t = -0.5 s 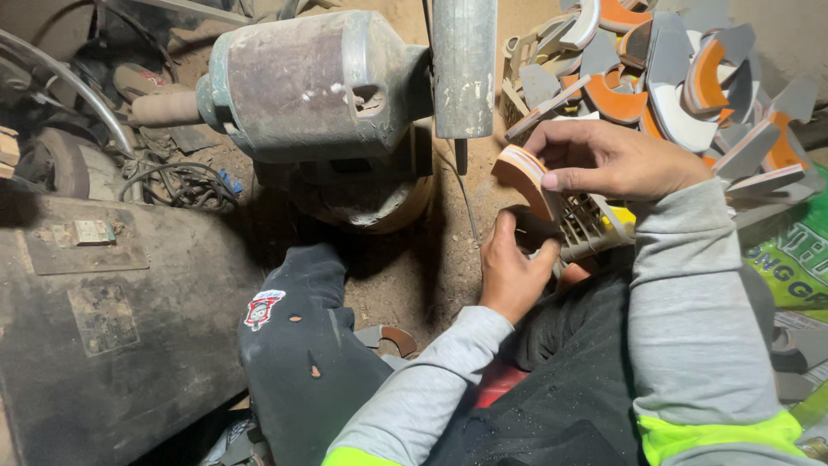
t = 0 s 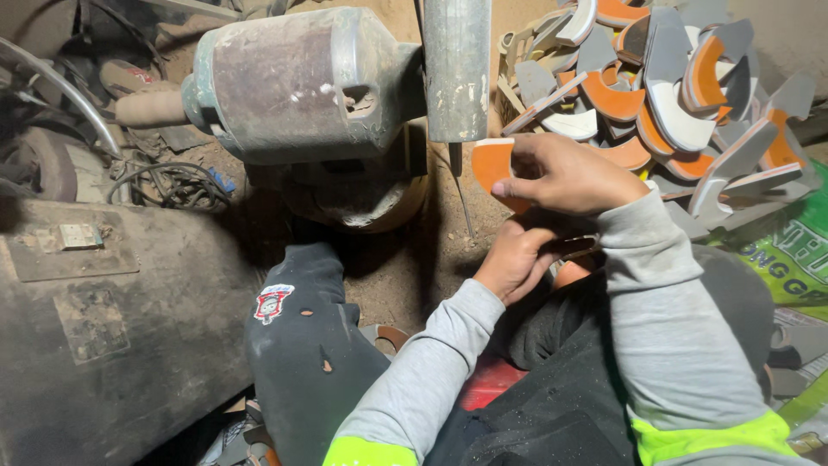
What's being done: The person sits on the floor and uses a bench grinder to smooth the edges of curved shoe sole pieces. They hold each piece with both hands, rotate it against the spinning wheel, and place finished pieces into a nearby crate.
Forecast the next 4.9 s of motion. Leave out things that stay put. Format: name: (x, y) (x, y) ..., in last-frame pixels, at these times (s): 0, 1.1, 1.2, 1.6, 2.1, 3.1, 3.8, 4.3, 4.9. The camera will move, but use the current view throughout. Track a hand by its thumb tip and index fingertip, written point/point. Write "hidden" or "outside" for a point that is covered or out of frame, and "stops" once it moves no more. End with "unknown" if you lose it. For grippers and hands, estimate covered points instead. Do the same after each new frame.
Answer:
curved orange and gray sole piece: (505, 185) (486, 163) (484, 162) (479, 170) (481, 166) (502, 177) (486, 163) (487, 163) (509, 183)
left hand: (557, 237)/(568, 229) (538, 213)/(544, 192) (529, 215)/(536, 190) (493, 211)/(501, 181) (486, 191)/(495, 173) (514, 222)/(511, 201) (496, 188)/(503, 182) (509, 190)/(520, 192) (502, 229)/(499, 217)
right hand: (496, 190)/(494, 170) (488, 165)/(496, 139) (485, 160)/(502, 143) (479, 135)/(480, 121) (474, 121)/(473, 111) (503, 153)/(508, 164) (487, 114)/(502, 110) (481, 119)/(504, 119) (526, 176)/(512, 164)

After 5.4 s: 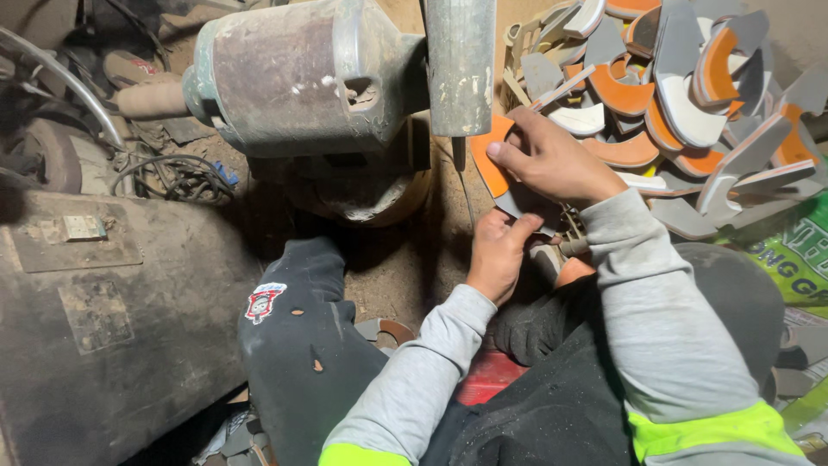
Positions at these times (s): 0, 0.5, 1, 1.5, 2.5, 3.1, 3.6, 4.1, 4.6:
curved orange and gray sole piece: (498, 175) (488, 159) (520, 215) (512, 194) (500, 161) (494, 169) (488, 171) (484, 164) (488, 157)
left hand: (538, 216)/(546, 207) (514, 191)/(526, 184) (586, 236)/(590, 248) (547, 232)/(544, 225) (567, 210)/(569, 180) (543, 213)/(552, 188) (521, 206)/(523, 182) (503, 195)/(505, 177) (502, 176)/(499, 159)
right hand: (491, 149)/(502, 138) (491, 118)/(508, 118) (510, 200)/(504, 163) (515, 174)/(509, 165) (491, 158)/(505, 136) (487, 146)/(501, 122) (483, 128)/(492, 111) (494, 119)/(510, 117) (485, 99)/(508, 96)

